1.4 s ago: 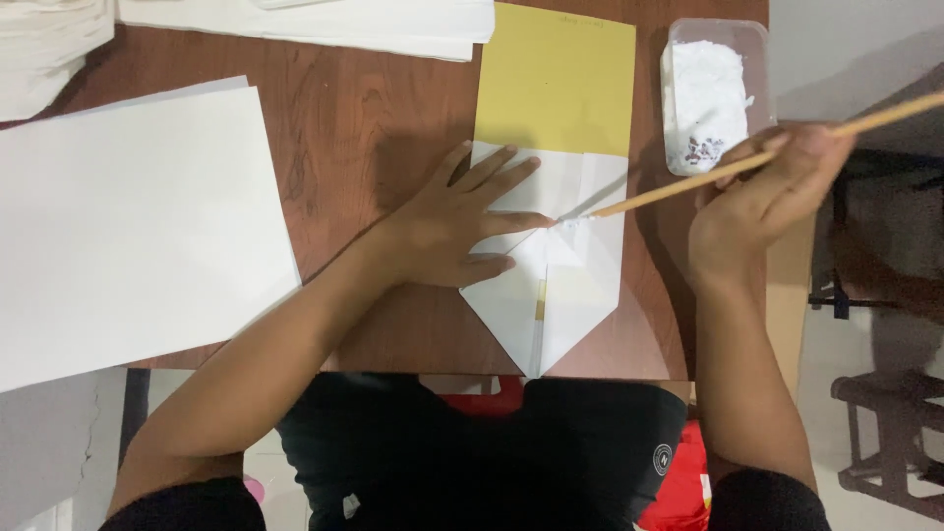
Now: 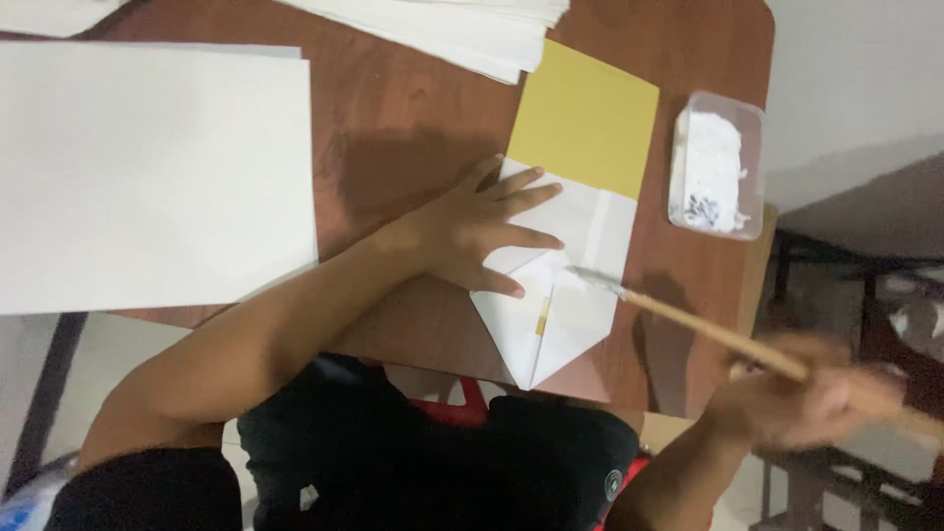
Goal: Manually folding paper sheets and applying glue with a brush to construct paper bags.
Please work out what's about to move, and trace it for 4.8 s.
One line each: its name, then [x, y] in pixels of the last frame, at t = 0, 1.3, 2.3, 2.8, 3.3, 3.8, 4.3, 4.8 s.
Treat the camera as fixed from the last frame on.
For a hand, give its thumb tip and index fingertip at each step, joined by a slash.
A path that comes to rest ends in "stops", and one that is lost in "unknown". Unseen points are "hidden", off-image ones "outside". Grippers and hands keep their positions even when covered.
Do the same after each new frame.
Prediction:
wooden glue brush: [760, 353] [712, 414] [844, 248] [768, 225] stops
left hand: [524, 295]/[559, 250] [524, 296]/[564, 251] [544, 303]/[563, 241] [539, 304]/[568, 246] [528, 278]/[531, 264] [521, 269]/[520, 267] stops
right hand: [831, 374]/[835, 364] [748, 432]/[739, 422] [896, 282]/[864, 281] [802, 250]/[775, 254] [644, 310]/[654, 309] [596, 304]/[603, 282] [607, 293]/[602, 286] [596, 300]/[596, 284]

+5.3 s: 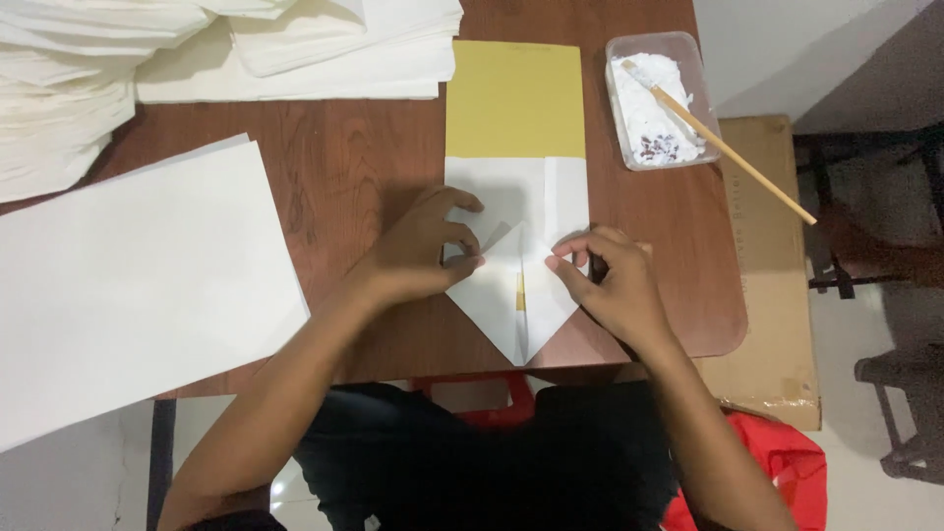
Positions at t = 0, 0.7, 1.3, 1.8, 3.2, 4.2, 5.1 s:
left hand: [473, 263]/[470, 264] [469, 255]/[466, 253] [464, 264]/[469, 256] [470, 257]/[473, 259] [482, 242]/[482, 236] [464, 259]/[464, 254] [448, 264]/[468, 264]
right hand: [559, 266]/[554, 254] [554, 266]/[553, 256] [550, 265]/[551, 266] [540, 272]/[538, 266] [548, 264]/[540, 250] [551, 274]/[547, 260] [560, 260]/[543, 262]

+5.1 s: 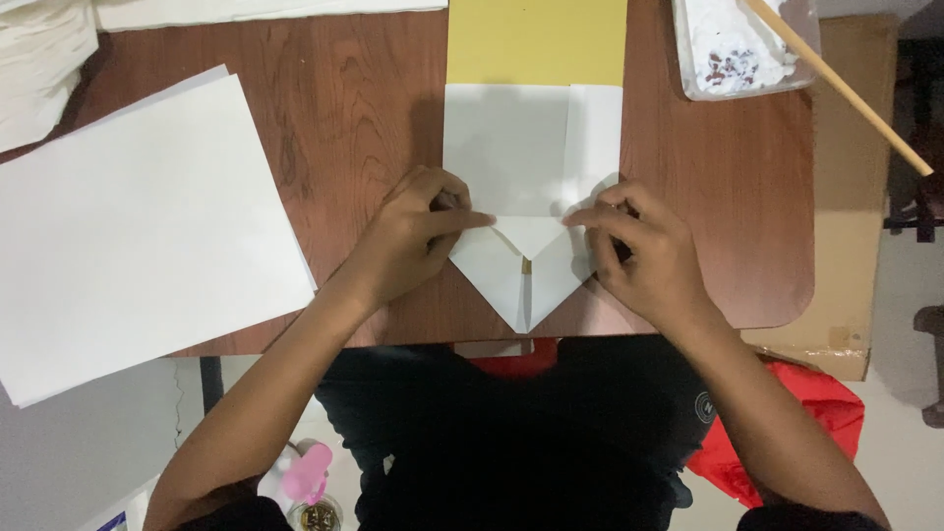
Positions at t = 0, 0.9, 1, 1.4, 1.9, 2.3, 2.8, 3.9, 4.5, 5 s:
wooden glue brush: [820, 68] [820, 68] [820, 68] [820, 68] [820, 68] [820, 68] [914, 14] [699, 396] [695, 421] [705, 426]
folded white paper bag: [529, 199] [532, 203] [531, 202] [534, 202] [533, 205] [541, 179] stops
left hand: [460, 224]/[482, 224] [478, 247]/[497, 234] [490, 272]/[511, 233] [500, 298]/[527, 240] [501, 310]/[524, 250] [512, 284]/[529, 248] [499, 264]/[521, 223] [486, 255]/[509, 222] stops
right hand: [592, 220]/[570, 222] [548, 302]/[530, 256] [543, 305]/[529, 257] [539, 319]/[552, 244] [543, 345]/[538, 272] [805, 196]/[843, 168] outside/[941, 35] [707, 407]/[713, 398] [716, 460]/[701, 421] [729, 464]/[708, 413]

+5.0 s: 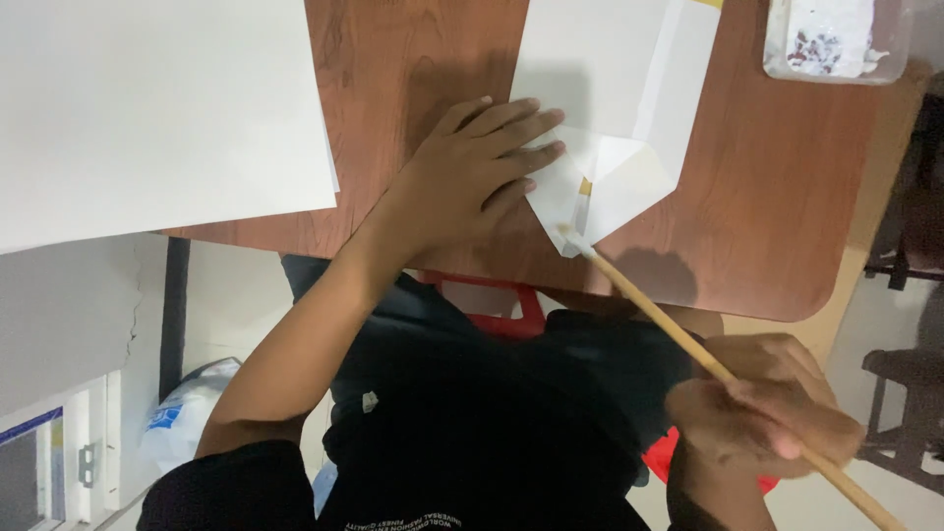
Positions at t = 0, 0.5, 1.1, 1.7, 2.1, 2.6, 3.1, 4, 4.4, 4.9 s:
wooden glue brush: [735, 385] [760, 375] [789, 372] outside outside [830, 290] [692, 386] [753, 402] [823, 310] [758, 399]
right hand: [776, 414]/[741, 373] [787, 397]/[723, 366] [831, 389]/[769, 361] outside outside [928, 308]/outside [713, 427]/[702, 393] [793, 440]/[757, 389] [916, 335]/[856, 326] [792, 446]/[739, 393]

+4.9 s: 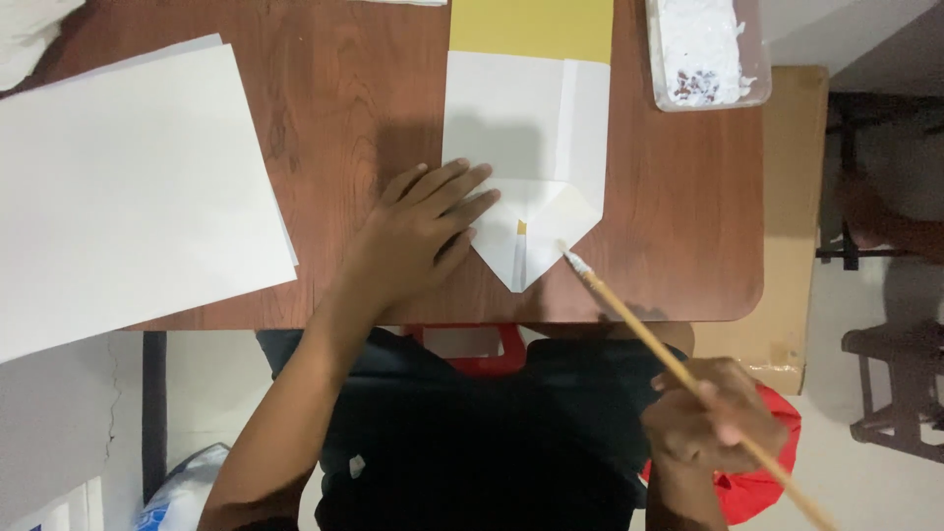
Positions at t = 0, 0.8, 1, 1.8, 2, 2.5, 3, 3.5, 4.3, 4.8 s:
wooden glue brush: [704, 398] [654, 384] [632, 376] [674, 394] [804, 330] [845, 80] [779, 105] stops
left hand: [472, 226]/[496, 192] [433, 223]/[487, 192] [443, 224]/[488, 190] [431, 219]/[493, 191] [443, 223]/[496, 194] [458, 229]/[499, 194] [471, 242]/[502, 198] [448, 244]/[465, 246] [470, 247]/[472, 249] [476, 251]/[486, 246]
right hand: [733, 437]/[691, 395] [722, 437]/[690, 394] [661, 412]/[630, 373] [708, 420]/[664, 384] [806, 325]/[849, 345] [895, 99]/[841, 88] [781, 149]/[757, 142] [575, 283]/[577, 276] [571, 262]/[574, 258] [579, 265]/[579, 256]

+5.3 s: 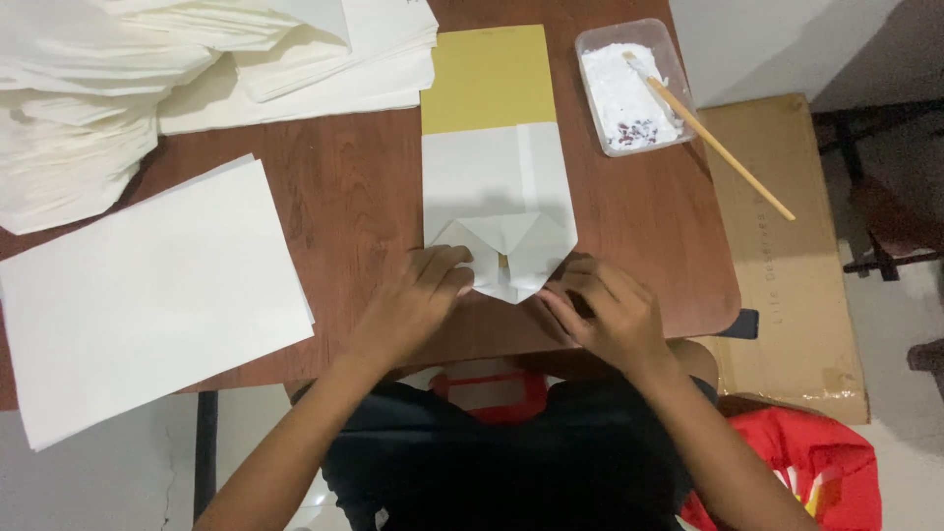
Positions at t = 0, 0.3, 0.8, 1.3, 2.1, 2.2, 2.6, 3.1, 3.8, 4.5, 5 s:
left hand: [466, 287]/[465, 272] [468, 297]/[465, 280] [480, 313]/[476, 296] [483, 302]/[475, 295] [488, 273]/[483, 275] [488, 272]/[482, 274] [493, 270]/[481, 244] [487, 268]/[485, 259] [486, 251]/[487, 226] [501, 262]/[483, 234] [479, 278]/[486, 227]
right hand: [544, 289]/[558, 279] [533, 287]/[531, 290] [524, 297]/[518, 295] [521, 291]/[516, 287] [522, 267]/[528, 271] [523, 266]/[530, 269] [523, 263]/[541, 238] [522, 268]/[534, 245] [522, 259]/[535, 229] [516, 269]/[524, 226] [536, 276]/[526, 226]

